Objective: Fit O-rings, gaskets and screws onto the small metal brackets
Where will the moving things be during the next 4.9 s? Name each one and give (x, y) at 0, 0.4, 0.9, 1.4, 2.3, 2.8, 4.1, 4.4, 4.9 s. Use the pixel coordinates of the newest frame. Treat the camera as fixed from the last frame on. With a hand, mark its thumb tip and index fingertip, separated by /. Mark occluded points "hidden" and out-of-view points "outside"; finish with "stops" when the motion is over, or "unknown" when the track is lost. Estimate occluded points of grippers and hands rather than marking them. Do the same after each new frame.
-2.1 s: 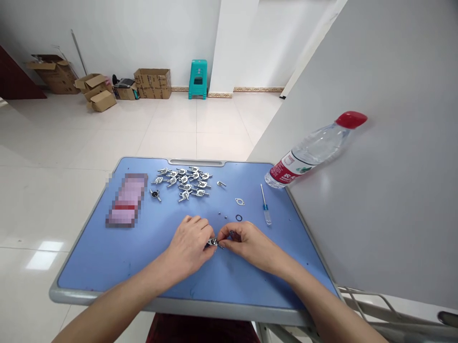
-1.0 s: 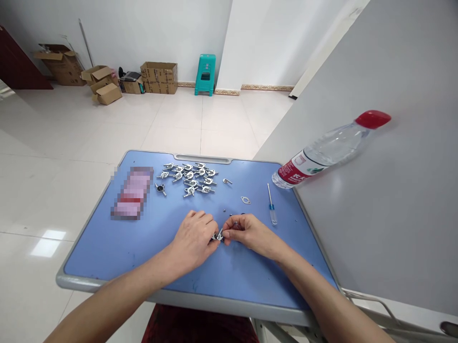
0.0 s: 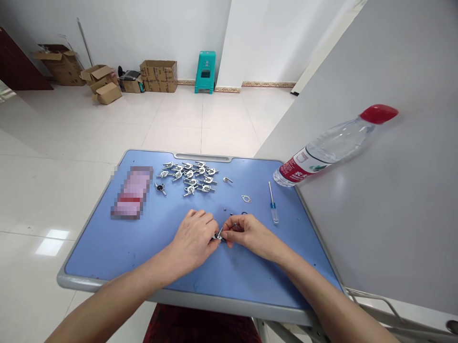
small screwdriver with clear handle: hidden hidden (243, 228) (243, 237) (236, 221) (234, 224) (229, 229) stops
right hand: (220, 235)/(223, 238) (229, 224)/(229, 224) (243, 206)/(241, 225) (238, 213)/(240, 223) (240, 220)/(231, 212) (235, 224)/(227, 221) (238, 230)/(224, 221) (237, 230)/(223, 224) (237, 231)/(222, 218)

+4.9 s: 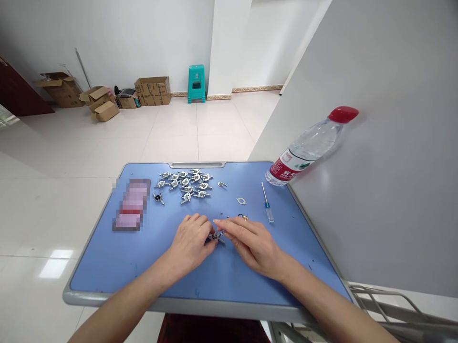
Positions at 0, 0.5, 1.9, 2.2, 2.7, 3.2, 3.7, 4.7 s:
small screwdriver with clear handle: (220, 232) (222, 231) (230, 229) (226, 221) (260, 225) hidden hidden (254, 226)
left hand: (211, 236)/(212, 238) (211, 235)/(210, 239) (212, 245)/(205, 239) (214, 255)/(212, 256) (210, 241)/(222, 235) (218, 241)/(223, 240) (216, 240)/(218, 240) (217, 237)/(220, 241)
right hand: (229, 233)/(213, 222) (227, 230)/(216, 223) (229, 226)/(226, 229) (230, 219)/(224, 219) (251, 198)/(244, 201) (236, 219)/(235, 224) (228, 249)/(231, 254) (239, 226)/(242, 232)

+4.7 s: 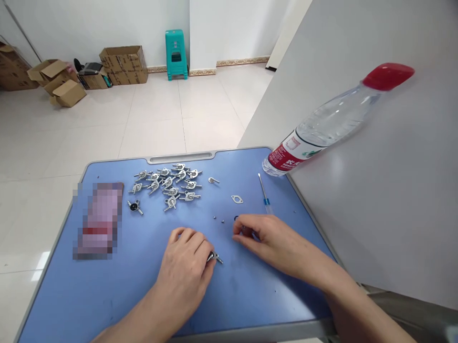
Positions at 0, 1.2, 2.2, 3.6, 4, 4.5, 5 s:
small metal bracket assembly: (213, 257) (213, 256) (213, 257) (214, 258) (206, 246) (204, 244) (199, 241)
tiny screw: (223, 222) (221, 222) (218, 254) hidden hidden hidden (198, 287)
left hand: (211, 253)/(214, 258) (208, 253)/(213, 257) (210, 254)/(211, 259) (212, 255)/(210, 260) (205, 245)/(203, 248) (203, 244)/(201, 245) (200, 241)/(198, 240)
right hand: (237, 236)/(240, 243) (227, 222)/(222, 223) (227, 248)/(219, 259) (224, 249)/(226, 259) (206, 313)/(206, 300) (211, 275)/(207, 282) (208, 285)/(205, 288)

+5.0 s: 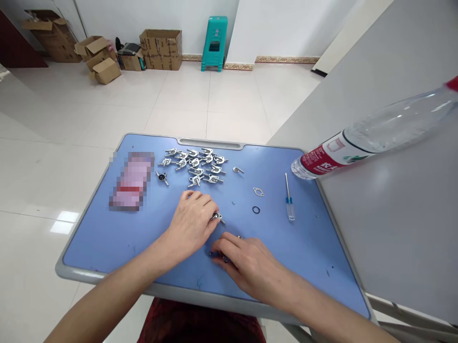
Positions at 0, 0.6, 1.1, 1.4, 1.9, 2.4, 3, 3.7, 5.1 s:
small screwdriver with clear handle: hidden hidden (242, 219) (240, 218) (237, 215) hidden hidden (257, 217) (249, 218)
tiny screw: (210, 253) (219, 235) (226, 220) (224, 220) (222, 219) (222, 220) hidden hidden hidden
right hand: (219, 255)/(216, 256) (223, 247)/(217, 254) (231, 218)/(225, 223) (227, 217)/(222, 224) (224, 217)/(224, 221) (229, 219)/(225, 223) (233, 219)/(223, 223) (263, 197)/(251, 212) (247, 218)/(238, 221)

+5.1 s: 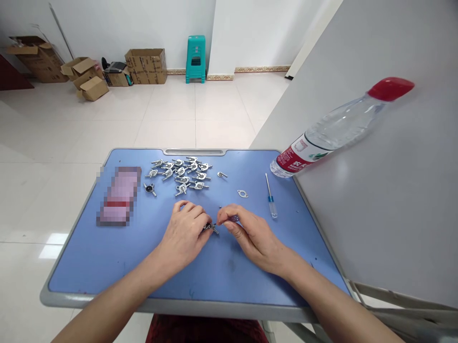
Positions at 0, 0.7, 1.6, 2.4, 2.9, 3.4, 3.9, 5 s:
small screwdriver with clear handle: (229, 221) (223, 226) (222, 222) (221, 225) (218, 226) (223, 223) (227, 220) (230, 223)
right hand: (227, 221)/(220, 225) (223, 227)/(215, 227) (230, 221)/(213, 214) (226, 226)/(209, 218) (219, 218)/(215, 221) (220, 218)/(212, 223) (226, 206)/(221, 201) (228, 218)/(223, 218)

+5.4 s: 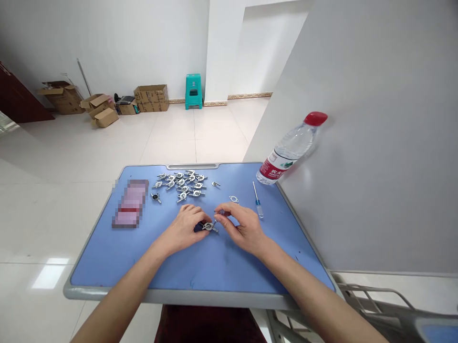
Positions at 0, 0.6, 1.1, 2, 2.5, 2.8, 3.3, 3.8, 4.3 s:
small screwdriver with clear handle: (218, 218) (218, 216) (220, 217) (221, 217) (213, 212) (209, 214) (208, 215) (206, 220) (205, 220)
right hand: (218, 216)/(215, 215) (219, 214)/(217, 215) (217, 216)/(217, 220) (217, 216)/(219, 219) (212, 214)/(207, 214) (210, 214)/(205, 216) (210, 215)/(203, 217) (208, 218)/(193, 214) (209, 218)/(195, 212)

